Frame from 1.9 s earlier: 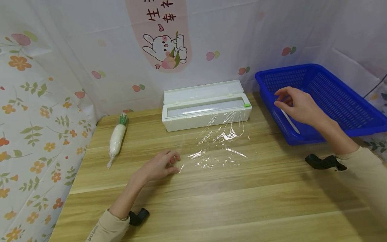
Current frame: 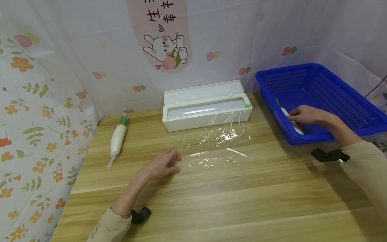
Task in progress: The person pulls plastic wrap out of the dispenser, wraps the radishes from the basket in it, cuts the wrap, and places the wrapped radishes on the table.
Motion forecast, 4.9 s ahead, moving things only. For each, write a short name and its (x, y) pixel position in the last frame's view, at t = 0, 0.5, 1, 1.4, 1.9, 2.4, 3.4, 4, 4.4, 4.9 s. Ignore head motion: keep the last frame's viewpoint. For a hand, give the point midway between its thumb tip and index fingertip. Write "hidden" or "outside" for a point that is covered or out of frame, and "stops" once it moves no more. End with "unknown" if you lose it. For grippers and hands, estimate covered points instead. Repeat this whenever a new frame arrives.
white radish with green top: (291, 120) (290, 118) (288, 105) (285, 95) (265, 95) (231, 111) (208, 140) stops
right hand: (290, 120) (291, 116) (291, 100) (287, 92) (267, 94) (237, 113) (211, 139) (209, 141) (209, 140) (211, 138)

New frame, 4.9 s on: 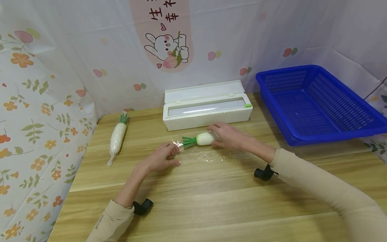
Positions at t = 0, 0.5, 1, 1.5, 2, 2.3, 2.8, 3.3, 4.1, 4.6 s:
white radish with green top: (209, 138) (212, 138) (212, 138) (212, 138) (212, 138) (212, 138) (212, 138) (211, 136) (211, 131) (211, 131)
clear plastic wrap sheet: (213, 150) (214, 149) (215, 149) (215, 149) (215, 146) (213, 140) (211, 134) (211, 133) stops
left hand: (181, 159) (180, 163) (179, 166) (179, 166) (177, 160) (176, 152) (175, 138) (176, 134) stops
right hand: (212, 137) (226, 131) (243, 145) (254, 159) (256, 151) (256, 139) (252, 125) (249, 121) (246, 126) (246, 126)

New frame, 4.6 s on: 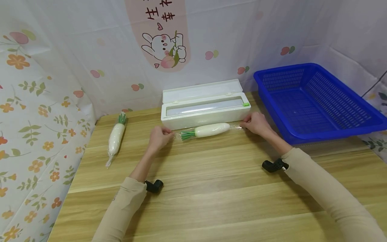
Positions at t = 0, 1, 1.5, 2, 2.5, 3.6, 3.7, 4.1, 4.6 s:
left hand: (174, 134) (176, 136) (175, 135) (170, 129) (171, 121) (203, 117) (208, 117) (225, 114) (242, 109)
right hand: (245, 125) (246, 126) (247, 124) (254, 109) (246, 103) (242, 105) stops

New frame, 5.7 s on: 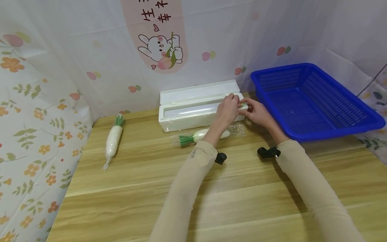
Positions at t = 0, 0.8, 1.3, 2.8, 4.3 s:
green slide cutter: (240, 106) (226, 108) (206, 111) (162, 117) (163, 117)
left hand: (242, 105) (228, 107) (209, 110) (163, 117) (175, 119)

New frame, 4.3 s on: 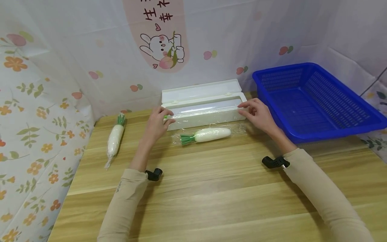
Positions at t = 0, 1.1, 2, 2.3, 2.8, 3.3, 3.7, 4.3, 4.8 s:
left hand: (176, 118) (174, 121) (176, 134) (177, 141) (181, 147) (181, 145) (181, 146) (182, 137) (185, 141)
right hand: (242, 109) (243, 112) (245, 118) (245, 122) (244, 129) (241, 130) (241, 129) (240, 125) (237, 130)

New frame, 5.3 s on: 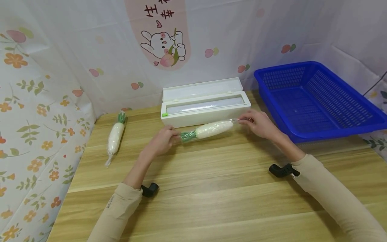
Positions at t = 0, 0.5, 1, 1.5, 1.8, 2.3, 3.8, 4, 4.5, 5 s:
white radish with green top: (210, 130) (211, 124) (209, 121) (212, 120) (213, 120) (210, 120) (216, 123) (215, 121) (210, 114) (201, 116)
clear plastic wrap sheet: (210, 130) (211, 124) (209, 121) (212, 120) (213, 120) (210, 120) (214, 123) (214, 121) (209, 114) (201, 116)
left hand: (182, 138) (180, 136) (177, 130) (177, 128) (174, 127) (173, 126) (180, 122) (180, 119) (189, 117) (207, 116)
right hand: (241, 121) (242, 113) (244, 113) (248, 110) (248, 112) (249, 116) (228, 123) (228, 121) (224, 118) (215, 120)

